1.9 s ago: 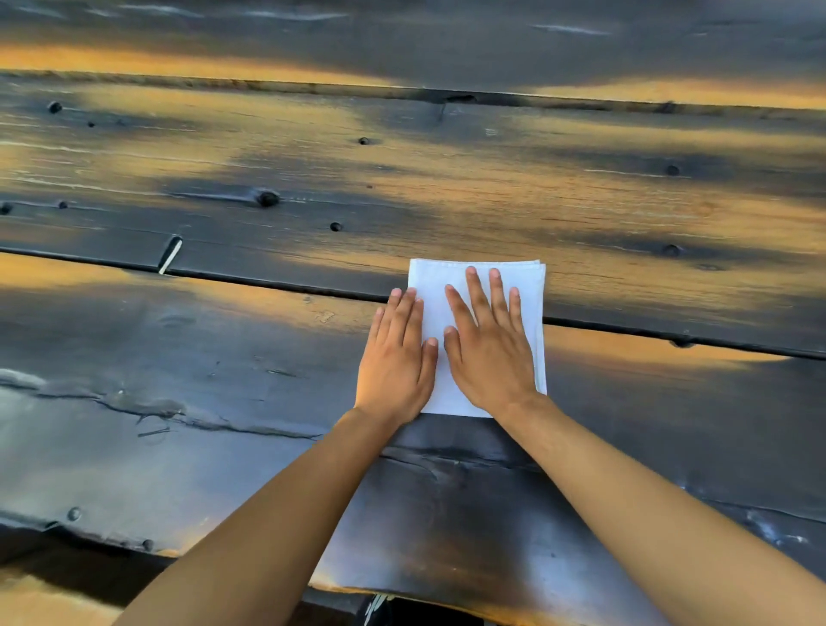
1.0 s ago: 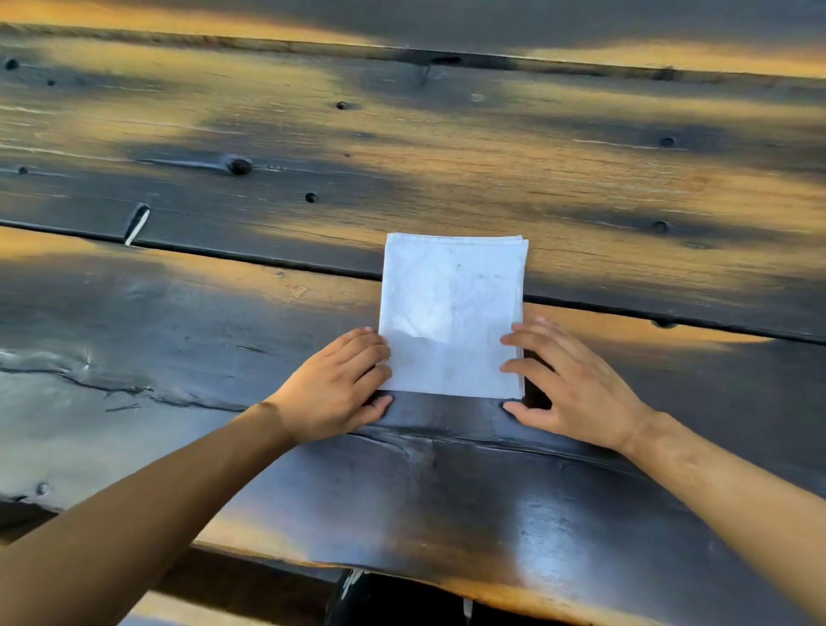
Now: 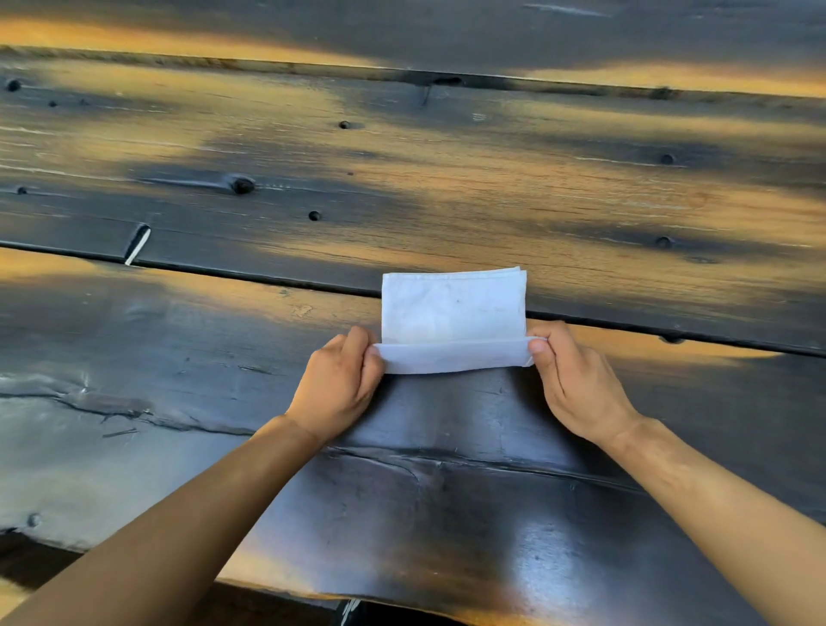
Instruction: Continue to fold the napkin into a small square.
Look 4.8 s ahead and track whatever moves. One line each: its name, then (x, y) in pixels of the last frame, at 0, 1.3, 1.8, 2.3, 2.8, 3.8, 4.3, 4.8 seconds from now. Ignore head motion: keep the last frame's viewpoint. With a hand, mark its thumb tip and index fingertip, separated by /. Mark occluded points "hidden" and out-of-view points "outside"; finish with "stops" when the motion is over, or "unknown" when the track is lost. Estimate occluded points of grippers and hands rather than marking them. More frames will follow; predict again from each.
white cloth napkin: (454, 323) (455, 304) (482, 298) (448, 305) (399, 293) (406, 300) (450, 310) (442, 311)
left hand: (372, 345)/(366, 352) (379, 280)/(369, 277) (404, 322)/(393, 273) (408, 317)/(390, 271) (470, 314)/(466, 265) (498, 318)/(491, 268) (427, 292)/(407, 242) (409, 302)/(391, 251)
right hand: (535, 342)/(527, 340) (527, 258)/(534, 265) (397, 317)/(411, 271) (492, 320)/(507, 271) (478, 310)/(483, 263) (477, 349)/(510, 277) stops

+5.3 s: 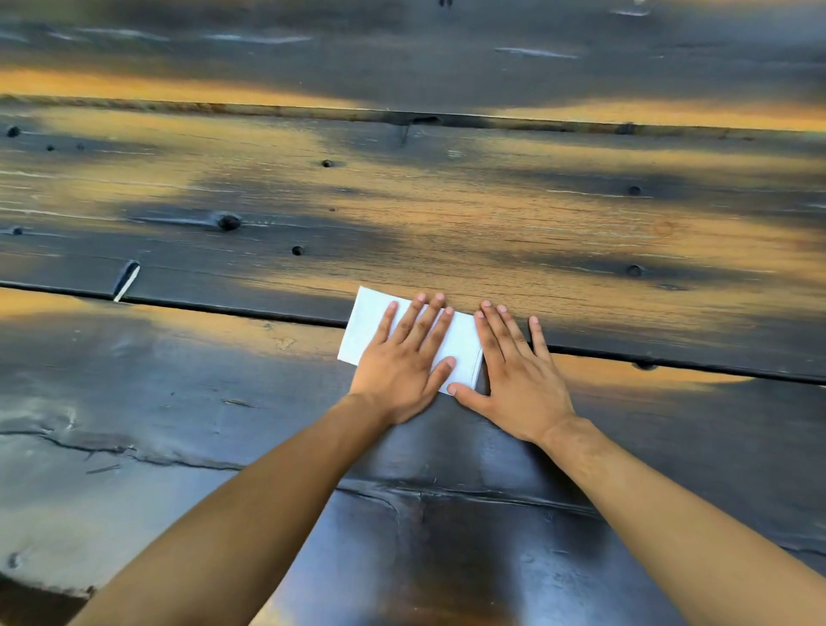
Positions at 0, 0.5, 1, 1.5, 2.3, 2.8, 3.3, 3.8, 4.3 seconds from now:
white cloth napkin: (403, 338) (421, 343) (416, 340) (413, 362) (401, 368) (406, 359) (405, 359) (380, 369) (383, 365)
left hand: (444, 353)/(434, 305) (388, 331)/(362, 284) (464, 414)/(461, 391) (416, 420)/(420, 409) (367, 396)/(364, 392) (367, 346)/(358, 353) (375, 342)/(350, 362) (283, 391)/(249, 365) (284, 393)/(247, 364)
right hand: (452, 382)/(483, 313) (458, 406)/(466, 314) (472, 389)/(471, 380) (459, 419)/(449, 392) (432, 372)/(438, 364) (431, 327)/(445, 344) (427, 329)/(453, 330) (391, 351)/(390, 318) (385, 362)/(394, 310)

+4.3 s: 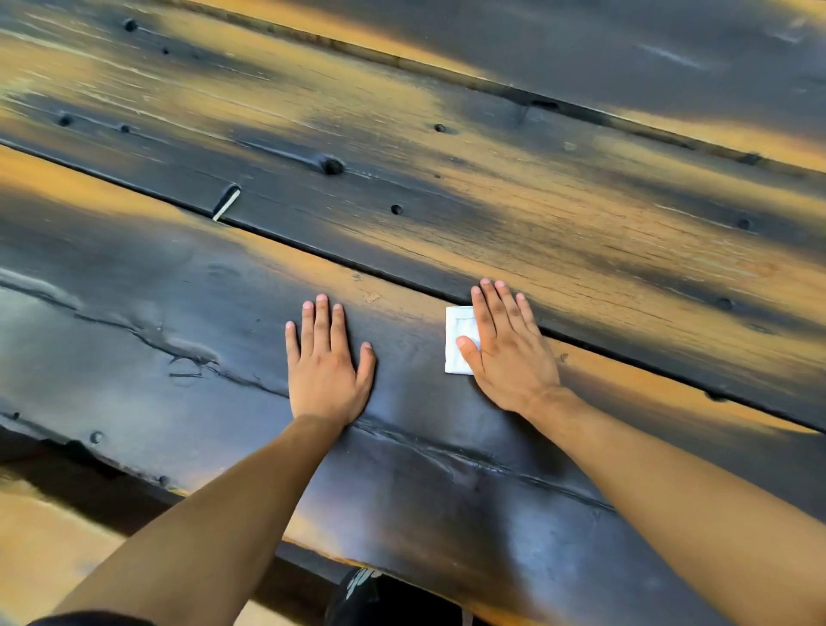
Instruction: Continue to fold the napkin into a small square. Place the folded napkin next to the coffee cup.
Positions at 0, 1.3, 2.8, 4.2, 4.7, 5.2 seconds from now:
white cloth napkin: (462, 338) (463, 342) (488, 403) (773, 595) outside outside
left hand: (362, 343)/(330, 308) (359, 345)/(328, 307) (458, 400)/(451, 408) (725, 590)/(717, 575) (794, 625)/(794, 616) outside
right hand: (467, 336)/(483, 289) (459, 317)/(481, 268) (519, 409)/(521, 419) (823, 613)/(817, 609) outside outside

